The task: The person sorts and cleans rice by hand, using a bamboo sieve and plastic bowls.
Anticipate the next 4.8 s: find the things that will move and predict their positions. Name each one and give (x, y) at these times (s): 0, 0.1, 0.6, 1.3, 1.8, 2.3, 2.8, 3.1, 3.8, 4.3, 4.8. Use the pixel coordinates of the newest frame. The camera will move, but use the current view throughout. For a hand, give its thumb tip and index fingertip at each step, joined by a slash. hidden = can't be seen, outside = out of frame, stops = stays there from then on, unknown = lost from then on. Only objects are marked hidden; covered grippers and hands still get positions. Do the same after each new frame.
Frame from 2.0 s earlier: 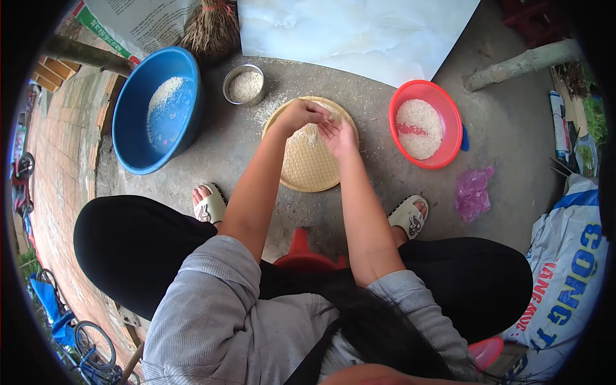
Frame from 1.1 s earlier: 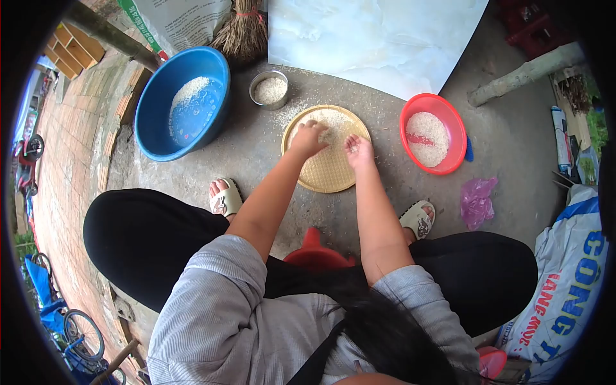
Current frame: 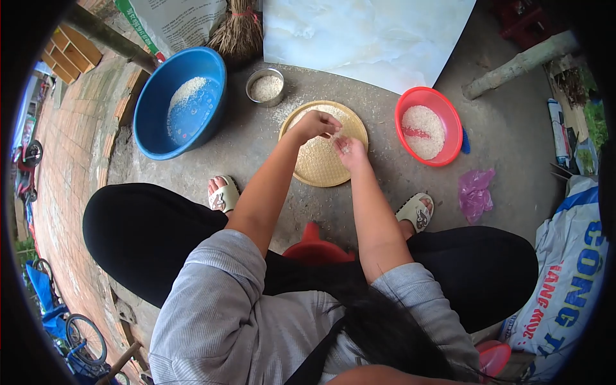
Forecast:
left hand: (337, 130)/(338, 127) (339, 135)/(338, 124) (319, 136)/(318, 134) (318, 140)/(319, 137) (313, 137)/(312, 126) (334, 140)/(336, 136) (308, 140)/(309, 134) (329, 139)/(333, 125) (329, 131)/(329, 122) (320, 138)/(318, 135) (314, 154)/(315, 145)

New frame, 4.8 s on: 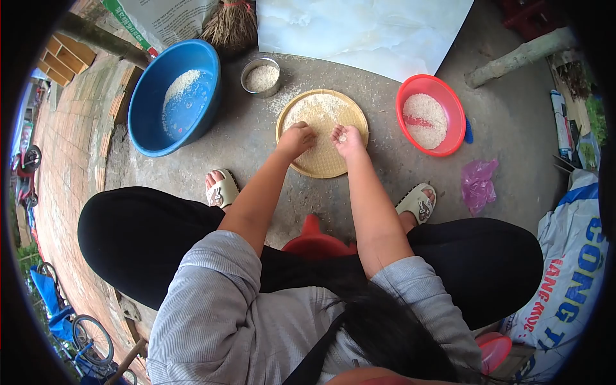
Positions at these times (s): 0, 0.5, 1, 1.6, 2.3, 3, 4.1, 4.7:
round bamboo sieve: (322, 134) (322, 134) (322, 134) (322, 134) (322, 134) (320, 133) (301, 130) (318, 135)
left hand: (313, 145)/(313, 135) (326, 115)/(324, 114) (310, 135)/(312, 132) (312, 107)/(327, 107) (280, 82)/(284, 94) (282, 117)/(276, 116) (256, 115)/(256, 118) (271, 117)/(272, 121)
right hand: (344, 126)/(338, 125) (339, 126)/(333, 127) (344, 126)/(336, 126) (318, 108)/(318, 112) (331, 113)/(331, 114) (363, 133)/(367, 134) (344, 130)/(349, 124) (359, 135)/(363, 131)

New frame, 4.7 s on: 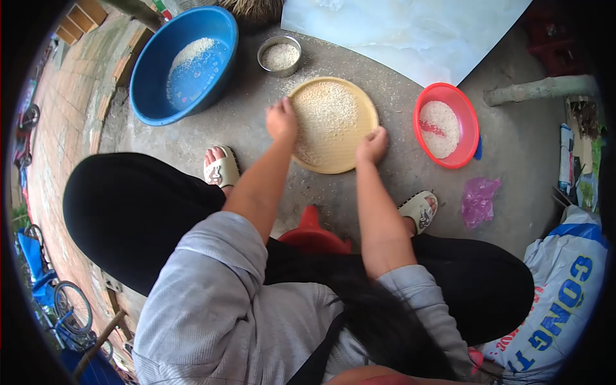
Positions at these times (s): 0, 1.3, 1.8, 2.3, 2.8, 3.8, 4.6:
left hand: (286, 99)/(285, 103) (344, 136)/(350, 126) (354, 118)/(356, 113) (330, 144)/(336, 134) (339, 121)/(343, 101) (340, 127)/(343, 122) (352, 122)/(354, 120)
right hand: (374, 132)/(377, 129) (372, 137)/(377, 134) (364, 115)/(351, 116) (367, 125)/(359, 123) (361, 120)/(353, 120) (366, 124)/(356, 125) (368, 127)/(360, 125)

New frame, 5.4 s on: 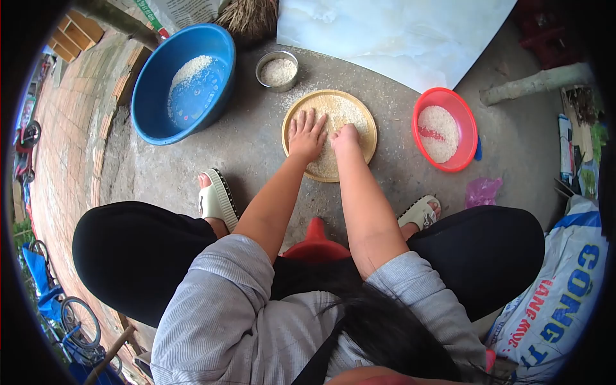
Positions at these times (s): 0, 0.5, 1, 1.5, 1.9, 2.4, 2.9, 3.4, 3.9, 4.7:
round bamboo sieve: (329, 136) (329, 136) (329, 136) (329, 136) (328, 135) (353, 128) (354, 113) (394, 33) (432, 42) (414, 47)
left hand: (324, 132)/(324, 114) (321, 131)/(317, 112) (319, 129)/(316, 111) (318, 127)/(316, 111) (282, 114)/(278, 111) (314, 101)/(311, 96) (315, 85)/(319, 81) outside outside outside
right hand: (346, 126)/(345, 126) (304, 72)/(301, 68) (290, 58)/(290, 57) (280, 50)/(284, 49) (373, 93)/(375, 95) (405, 126)/(405, 123) (409, 109)/(408, 105) (463, 36)/(457, 43) (524, 40)/(512, 46) (501, 57)/(494, 62)

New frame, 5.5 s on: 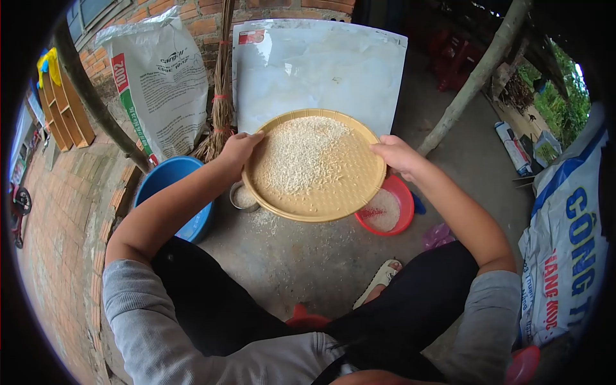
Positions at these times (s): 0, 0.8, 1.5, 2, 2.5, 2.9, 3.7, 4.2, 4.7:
round bamboo sieve: (314, 165) (298, 148) (310, 138) (306, 133) (323, 136) (312, 138) (310, 133) (298, 136) (280, 139)
left hand: (264, 132)/(264, 141) (246, 111)/(247, 129) (262, 114)/(264, 123) (258, 104)/(257, 112) (266, 113)/(266, 120) (260, 114)/(263, 119) (254, 112)/(256, 115) (235, 95)/(237, 82) (271, 154)/(277, 142)
right hand: (370, 147)/(369, 152) (360, 129)/(364, 132) (365, 117)/(369, 118) (369, 122)/(374, 119) (382, 114)/(384, 117) (380, 115)/(385, 111) (372, 112)/(375, 116) (351, 107)/(345, 112) (334, 109)/(328, 114)

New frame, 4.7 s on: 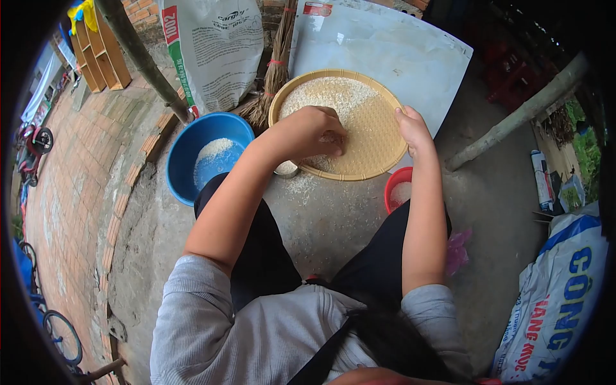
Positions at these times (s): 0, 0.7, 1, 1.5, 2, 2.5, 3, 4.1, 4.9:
round bamboo sieve: (339, 124) (343, 114) (362, 102) (350, 104) (275, 115) (225, 106) (224, 87) (316, 88) (372, 121)
large blue plastic basin: (211, 158) (211, 158) (211, 158) (211, 158) (211, 158) (211, 158) (211, 162) (340, 127) (363, 144)
left hand: (337, 145)/(343, 134) (305, 104)/(307, 98) (272, 105)/(271, 102) (283, 108)/(271, 103) (228, 104)/(235, 109) (177, 111)/(187, 113) (175, 97)/(188, 96) (271, 62)/(277, 65) (356, 95)/(355, 87)
right hand: (396, 109)/(389, 110) (393, 107)/(390, 110) (408, 104)/(410, 107) (396, 102)/(398, 105) (332, 103)/(327, 106) (284, 135)/(270, 145) (228, 184)/(230, 181) (397, 160)/(394, 157) (410, 183)/(406, 178)

